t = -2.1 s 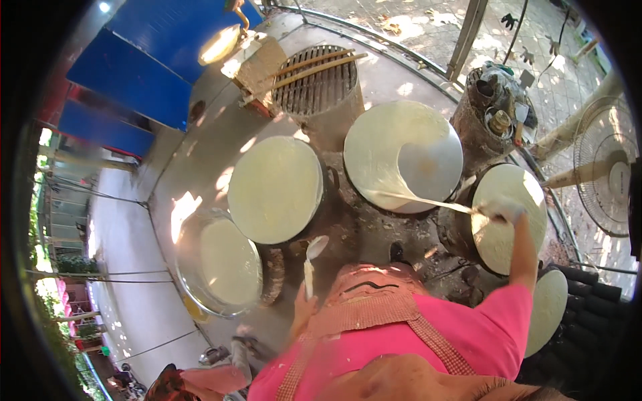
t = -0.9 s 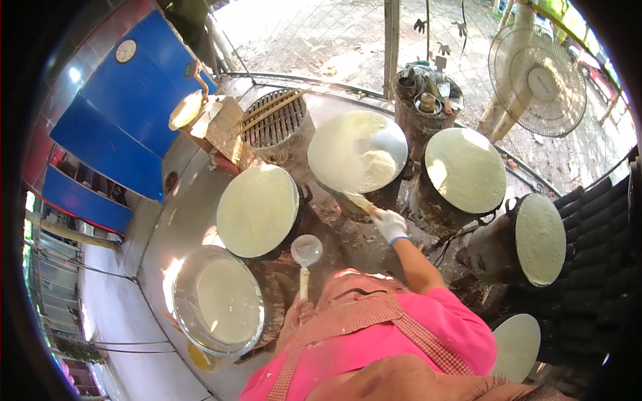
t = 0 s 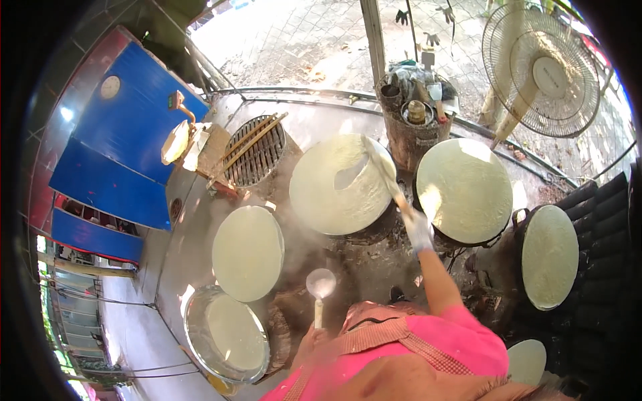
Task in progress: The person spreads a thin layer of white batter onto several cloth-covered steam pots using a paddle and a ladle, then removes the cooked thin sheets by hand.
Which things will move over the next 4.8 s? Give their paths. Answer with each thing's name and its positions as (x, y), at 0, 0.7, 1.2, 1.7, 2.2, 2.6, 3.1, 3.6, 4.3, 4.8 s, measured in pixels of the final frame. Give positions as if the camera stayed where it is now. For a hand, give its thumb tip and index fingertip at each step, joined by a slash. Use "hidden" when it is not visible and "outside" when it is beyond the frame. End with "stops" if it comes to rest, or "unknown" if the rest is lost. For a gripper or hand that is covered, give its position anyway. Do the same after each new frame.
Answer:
metal ladle with pale handle: (319, 303) (303, 296) (297, 285) (325, 223) (334, 266) (408, 298) (448, 305) (449, 290) (455, 282) (463, 282)
long flat wooden paddle: (388, 178) (365, 200) (367, 190) (379, 219) (376, 239) (514, 282) (519, 274) (528, 235) (559, 202) hidden
thin round cooked sheet: (550, 257) (550, 257) (550, 257) (550, 257) (550, 257) (550, 257) (550, 257) (550, 257) (553, 262) (608, 273)
left hand: (321, 320)/(317, 330) (301, 314)/(296, 323) (293, 295)/(290, 305) (329, 226)/(325, 230) (332, 269)/(327, 277) (394, 305)/(404, 310) (436, 307)/(437, 312) (441, 293)/(436, 295) (446, 287)/(439, 285) (453, 284)/(446, 280)
right hand: (412, 208)/(410, 204) (381, 230)/(381, 224) (400, 211)/(401, 204) (399, 246)/(403, 243) (402, 292)/(413, 280) (492, 333)/(497, 331) (524, 308)/(533, 303) (531, 286)/(539, 285) (561, 258)/(564, 261) unknown

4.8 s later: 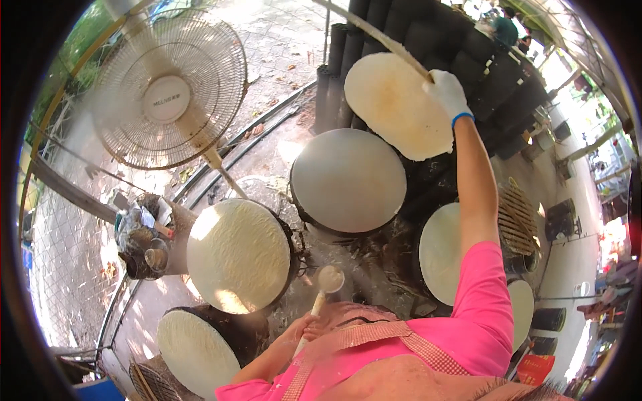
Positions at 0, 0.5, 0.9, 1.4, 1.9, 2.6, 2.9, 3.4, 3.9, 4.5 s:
metal ladle with pale handle: (318, 304) (340, 303) (386, 304) (396, 305) (384, 319) (340, 386) outside outside outside hidden
long flat wooden paddle: (373, 32) (556, 109) (575, 164) (607, 196) (552, 245) outside outside outside outside outside
thin round cooked sheet: (399, 106) (506, 168) (564, 251) (559, 199) (517, 218) stops
left hand: (316, 314)/(307, 324) (334, 314)/(326, 324) (378, 313)/(373, 323) (389, 315)/(388, 323) (378, 332)/(381, 335) (342, 398)/outside outside outside outside unknown
right hand: (427, 83)/(428, 79) (557, 143)/(556, 143) (589, 217)/(588, 217) (583, 209)/(581, 214) (530, 252)/(526, 259) outside/(267, 394) outside outside outside outside

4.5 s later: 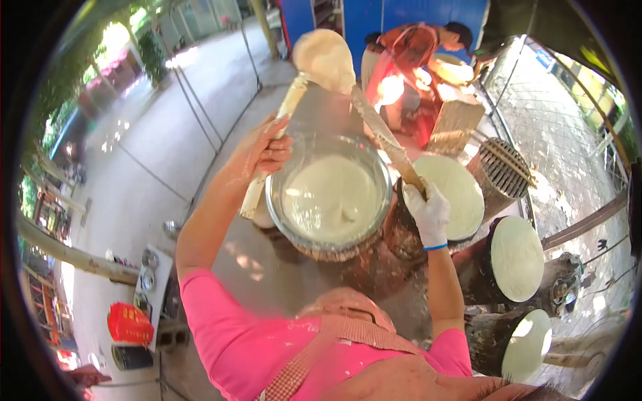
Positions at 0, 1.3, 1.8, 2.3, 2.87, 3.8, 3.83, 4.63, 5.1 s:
metal ladle with pale handle: (289, 108) outside outside (507, 393) (510, 389) (501, 374) (501, 374) (499, 364) (499, 358)
long flat wooden paddle: (385, 137) outside outside outside outside outside outside outside outside
left hand: (290, 118)/(295, 126) outside outside (505, 383)/(510, 385) (506, 379)/(511, 380) (491, 371)/(499, 365) (490, 371)/(497, 365) (487, 361)/(500, 360) (487, 359)/(499, 354)
right hand: (410, 190)/(419, 182) outside outside outside outside outside outside outside outside

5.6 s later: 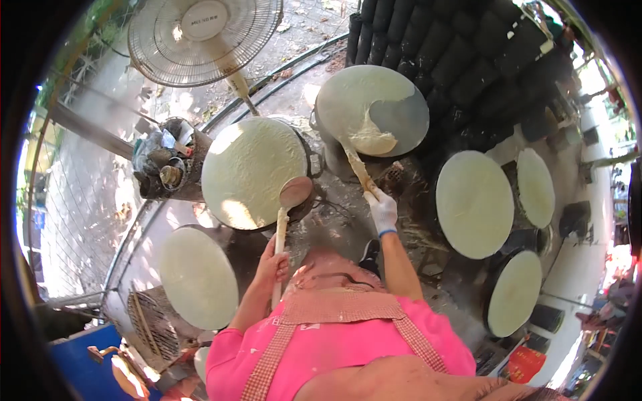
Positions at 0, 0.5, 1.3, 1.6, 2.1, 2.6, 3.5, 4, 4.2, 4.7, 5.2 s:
metal ladle with pale handle: (281, 233) (274, 246) (298, 222) (299, 222) (278, 223) (291, 182) (322, 193) (364, 259) (397, 295) (424, 304) (395, 305)
long flat wooden paddle: (357, 166) (372, 162) (406, 146) (419, 105) (371, 119) (426, 118) (375, 173) (449, 238) (497, 316) (478, 281) (562, 272)
thin round cooked sheet: (515, 293) (515, 293) (515, 293) (515, 293) (515, 293) (515, 293) (515, 293) (515, 293) (515, 293) (514, 292) (536, 288)
left hand: (286, 257)/(277, 234) (272, 272)/(275, 261) (293, 244)/(287, 254) (296, 240)/(288, 250) (275, 241)/(274, 244) (287, 192)/(281, 202) (321, 190)/(328, 195) (354, 263)/(373, 262) (389, 291)/(406, 296) (415, 305)/(428, 308) (385, 306)/(397, 307)
right hand: (368, 193)/(372, 186) (382, 192)/(387, 189) (405, 186)/(407, 184) (412, 135)/(413, 138) (386, 164)/(388, 159) (431, 152)/(433, 152) (394, 216)/(403, 206) (446, 287)/(449, 282) (482, 338)/(481, 339) (482, 314)/(490, 311) (554, 303)/(556, 301)

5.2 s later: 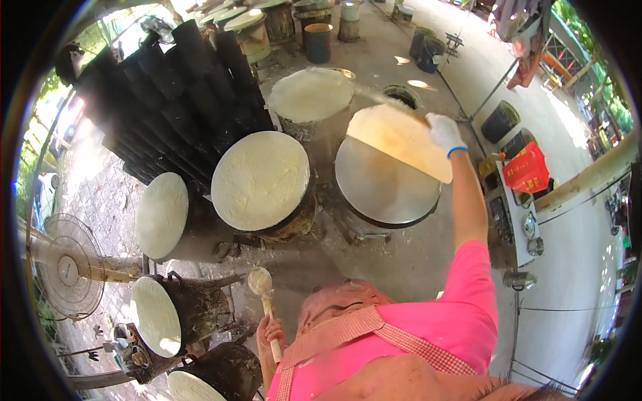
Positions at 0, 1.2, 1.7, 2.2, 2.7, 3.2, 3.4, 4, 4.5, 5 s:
metal ladle with pale handle: (269, 310) (262, 290) (262, 309) (337, 381) outside outside outside outside (387, 324) (381, 169)
long flat wooden paddle: (391, 102) (356, 50) (342, 66) (210, 302) outside outside outside outside (419, 276) (430, 169)
thin round cooked sheet: (399, 142) (300, 75) (308, 95) stops
left hand: (264, 317)/(271, 310) (261, 298)/(263, 285) (266, 319)/(264, 307) (334, 379)/(346, 377) outside outside outside outside (384, 327)/(390, 327) (387, 173)/(377, 163)
right hand: (427, 126)/(428, 122) (346, 75)/(347, 78) (345, 99)/(355, 105) (245, 272)/(245, 270) outside (404, 400)/(392, 399) outside outside/(393, 400) (461, 263)/(458, 256) (455, 202)/(455, 192)

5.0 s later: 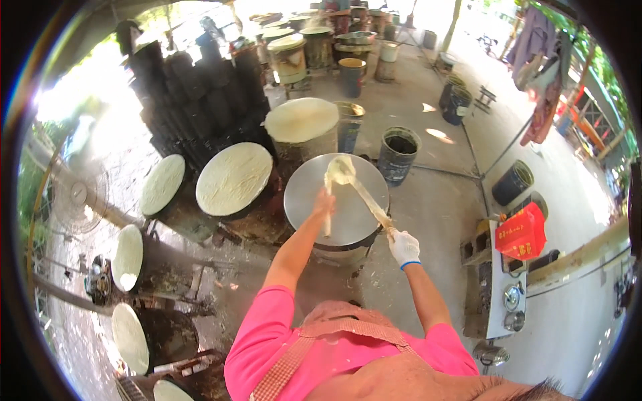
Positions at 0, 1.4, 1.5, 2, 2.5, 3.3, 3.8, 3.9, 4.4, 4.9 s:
metal ladle with pale handle: (329, 192) (270, 245) (269, 251) (263, 276) (266, 292) (265, 314) (256, 318) (251, 319) (235, 324) (240, 316)
long flat wooden paddle: (369, 200) (343, 193) (363, 178) (332, 195) (340, 198) (347, 216) (374, 236) (390, 241) (354, 247) (353, 221)
left hand: (332, 197)/(328, 187) (267, 268)/(262, 247) (267, 271)/(260, 252) (274, 299)/(257, 287) (281, 314)/(266, 302) (282, 334)/(266, 324) (266, 341)/(254, 327) (259, 339)/(248, 325) (242, 343)/(232, 327) (242, 334)/(242, 339)
right hand: (389, 240)/(394, 231) (363, 218)/(361, 215) (373, 210)/(371, 208) (366, 215)/(362, 217) (380, 206)/(374, 208) (388, 206)/(385, 209) (428, 237)/(426, 239) (437, 262)/(433, 262) (359, 287)/(365, 283) (357, 259)/(361, 257)

